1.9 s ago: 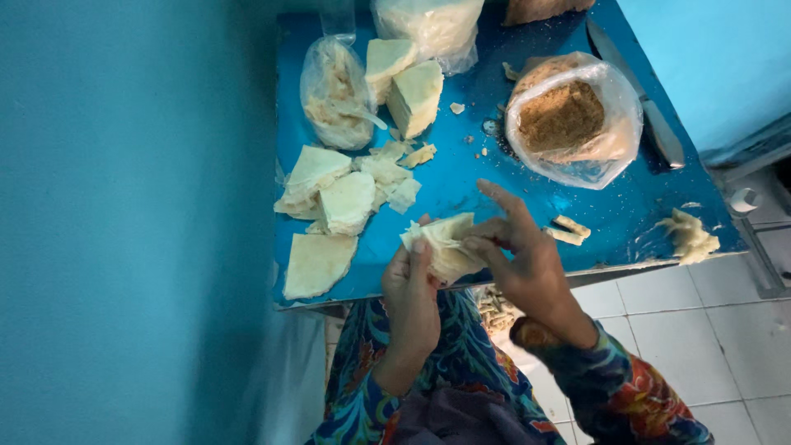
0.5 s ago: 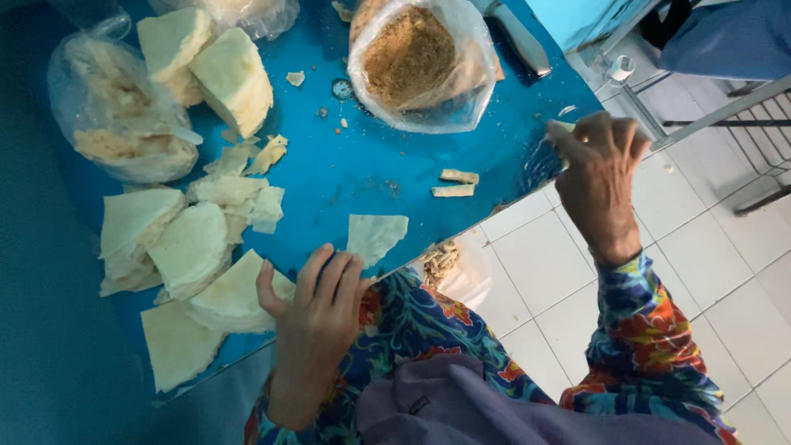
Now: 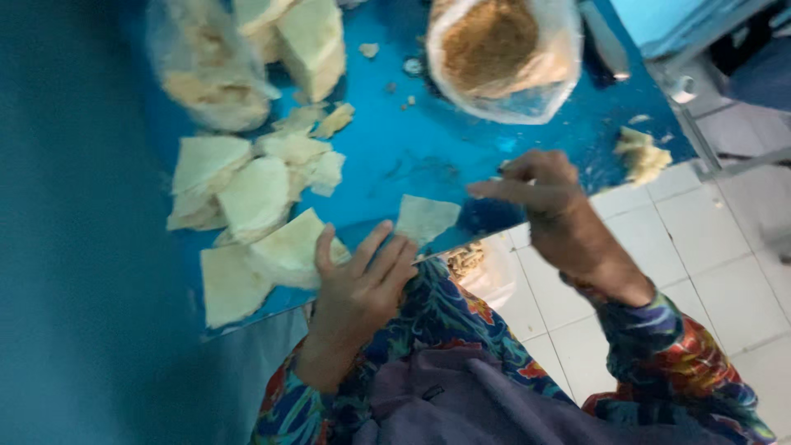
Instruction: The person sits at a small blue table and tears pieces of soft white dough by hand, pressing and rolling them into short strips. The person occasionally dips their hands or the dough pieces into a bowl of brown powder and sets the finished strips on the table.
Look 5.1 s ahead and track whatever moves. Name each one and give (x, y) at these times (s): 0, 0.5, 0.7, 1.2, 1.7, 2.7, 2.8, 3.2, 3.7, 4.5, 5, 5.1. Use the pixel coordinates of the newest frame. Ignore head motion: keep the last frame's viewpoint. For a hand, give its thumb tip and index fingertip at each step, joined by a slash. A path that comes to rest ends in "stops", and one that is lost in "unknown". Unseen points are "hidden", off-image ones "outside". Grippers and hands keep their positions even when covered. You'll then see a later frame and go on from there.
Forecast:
left hand: (413, 270)/(411, 246) (412, 264)/(410, 248) (412, 265)/(408, 250) (404, 265)/(404, 254) (396, 255)/(395, 244) (399, 234)/(393, 241) (398, 234)/(396, 239) (393, 255)/(405, 231) (408, 257)/(422, 228) (409, 233)/(410, 223) (407, 216)/(408, 218) (404, 213)/(407, 213)
right hand: (537, 206)/(481, 194) (459, 204)/(431, 184) (478, 232)/(420, 221) (471, 71)/(468, 54) (466, 64)/(468, 25) (441, 228)/(425, 202) (449, 223)/(438, 191) (461, 218)/(439, 186) (445, 225)/(430, 183) (431, 233)/(399, 182) (427, 217)/(394, 153) (427, 219)/(395, 154)

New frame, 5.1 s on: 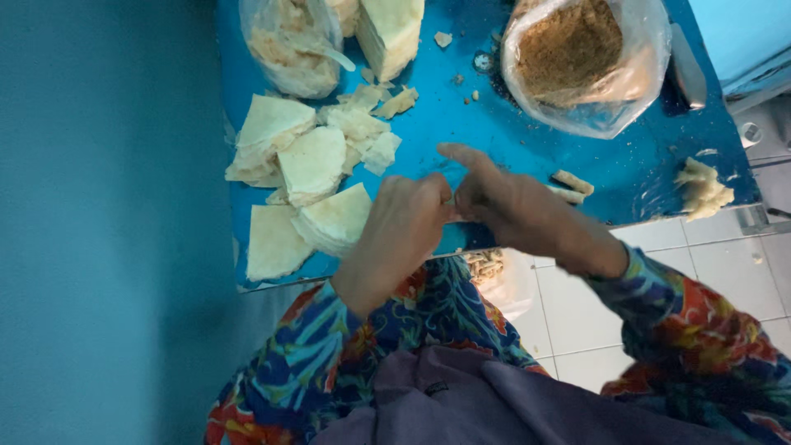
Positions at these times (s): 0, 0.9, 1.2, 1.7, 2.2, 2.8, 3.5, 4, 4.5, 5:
thin dough wrapper: (454, 210) (455, 212) (451, 195) (512, 195) (532, 204) stops
thin dough wrapper: hidden hidden hidden hidden hidden (451, 171) (440, 213) (460, 212) (457, 211) (451, 226)
thin dough sheet: hidden hidden hidden hidden hidden hidden hidden (397, 211) (319, 213) (319, 213)
left hand: (444, 206)/(447, 207) (444, 240)/(447, 222) (461, 217)/(442, 168) (338, 232)/(329, 218) (343, 232)/(319, 202) (361, 216)/(358, 196) (428, 221)/(423, 201) (381, 215)/(372, 201) (462, 236)/(448, 220) (442, 225)/(436, 221)
right hand: (467, 216)/(451, 145) (496, 239)/(470, 193) (501, 227)/(463, 169) (522, 205)/(531, 152) (367, 227)/(352, 158) (465, 171)/(480, 121) (455, 215)/(480, 154) (488, 215)/(478, 171) (473, 221)/(503, 164) (460, 242)/(472, 181)

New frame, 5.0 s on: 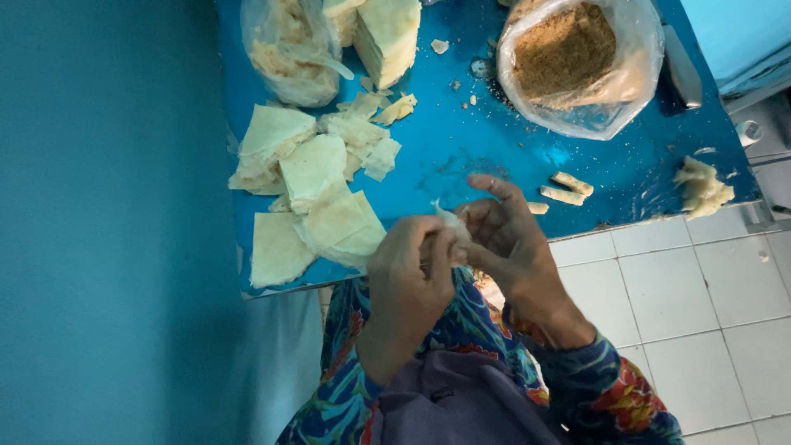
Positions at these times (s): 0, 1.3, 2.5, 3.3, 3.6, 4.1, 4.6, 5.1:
left hand: (443, 229)/(437, 225) (436, 272)/(432, 256) (440, 267)/(447, 251) (440, 268)/(438, 261) (442, 272)/(437, 264) (442, 274)/(439, 265) (434, 255)/(413, 241) (427, 252)/(417, 247)
right hand: (461, 245)/(472, 185) (701, 224)/(670, 189) (520, 242)/(473, 242) (578, 112)/(557, 96) (573, 73)/(570, 29) (527, 87)/(533, 43) (556, 69)/(575, 46) (447, 248)/(446, 232)

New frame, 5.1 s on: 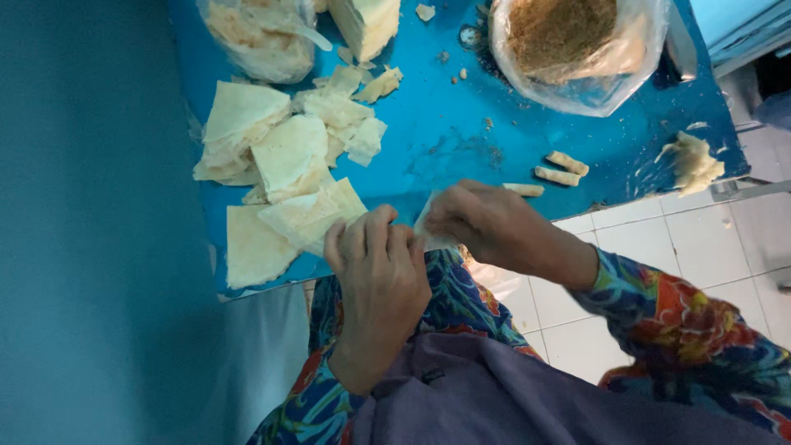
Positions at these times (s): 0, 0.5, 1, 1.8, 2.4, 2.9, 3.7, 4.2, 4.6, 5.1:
thin dough wrapper: (429, 225) (449, 216) (450, 214) (445, 213) (442, 200) (436, 205) (439, 212) (439, 209) (435, 192) (549, 153)
thin dough sheet: (298, 213) (298, 213) (298, 213) (298, 213) (298, 213) (298, 213) (298, 213) (298, 213) (298, 213) (282, 209)
left hand: (418, 239)/(407, 235) (422, 235)/(423, 234) (431, 246)/(437, 219) (438, 247)/(443, 224) (427, 221)/(434, 201) (433, 228)/(438, 207) (428, 220)/(429, 212) (424, 250)/(422, 215) (426, 215)/(384, 159) (331, 192)/(322, 191)
right hand: (437, 234)/(437, 217) (480, 218)/(476, 187) (485, 210)/(470, 180) (475, 232)/(456, 187) (443, 217)/(417, 163) (455, 222)/(436, 179) (451, 215)/(434, 165) (476, 224)/(453, 195) (498, 209)/(452, 149) (547, 157)/(583, 103)

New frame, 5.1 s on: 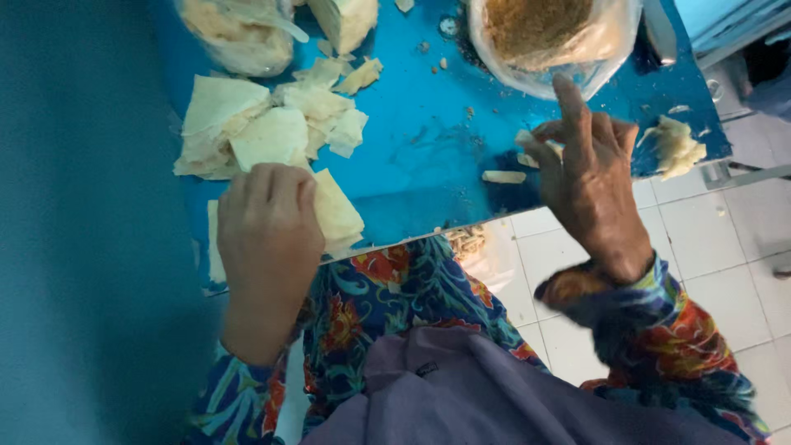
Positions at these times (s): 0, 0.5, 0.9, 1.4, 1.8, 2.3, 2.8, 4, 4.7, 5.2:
thin dough sheet: (264, 203) (249, 198) (247, 199) (261, 209) (262, 207) hidden hidden (230, 209) stops
thin dough wrapper: hidden hidden hidden hidden (334, 155) (431, 195) (416, 192) (415, 207) stops
left hand: (315, 185)/(306, 184) (227, 166)/(229, 149) (221, 172)/(220, 146) (237, 169)/(239, 149) (250, 180)/(250, 157) (270, 170)/(262, 149) (266, 186)/(247, 158) (407, 251)/(401, 234) stops
right hand: (531, 145)/(562, 89) (359, 215)/(342, 137) (320, 183)/(301, 97) (334, 171)/(323, 73) (339, 158)/(319, 56) (426, 186)/(377, 107) (466, 219)/(416, 177) (520, 192)/(461, 187) (464, 207)/(411, 191) (470, 244)/(443, 206)

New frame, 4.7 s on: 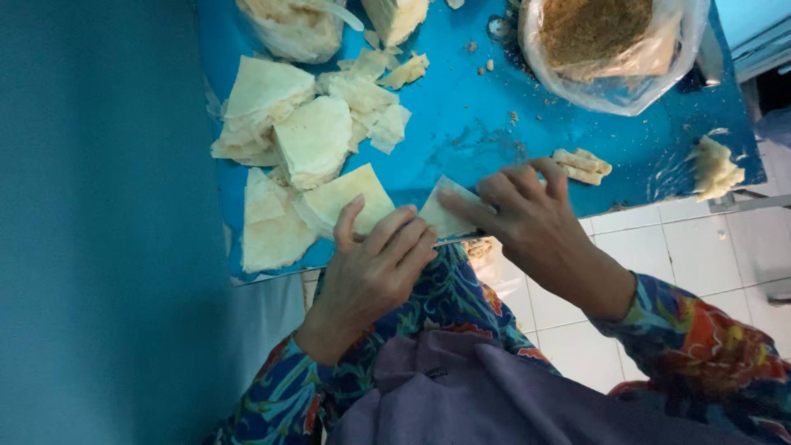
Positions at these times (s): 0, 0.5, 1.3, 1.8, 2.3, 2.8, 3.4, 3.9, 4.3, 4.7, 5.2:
left hand: (433, 253)/(430, 234) (431, 250)/(430, 234) (419, 249)/(419, 236) (420, 252)/(423, 238) (423, 230)/(403, 217) (424, 227)/(410, 224) (424, 221)/(422, 224) (435, 239)/(447, 220) (435, 217)/(443, 211) (438, 221)/(442, 215) (429, 210)/(436, 204)
right hand: (494, 213)/(443, 193) (498, 251)/(471, 211) (559, 43)/(557, 27) (542, 42)/outside (563, 23)/outside (444, 223)/(446, 208) (490, 213)/(491, 186) (481, 218)/(477, 179) (469, 225)/(452, 169) (481, 221)/(454, 167) (465, 206)/(448, 155)

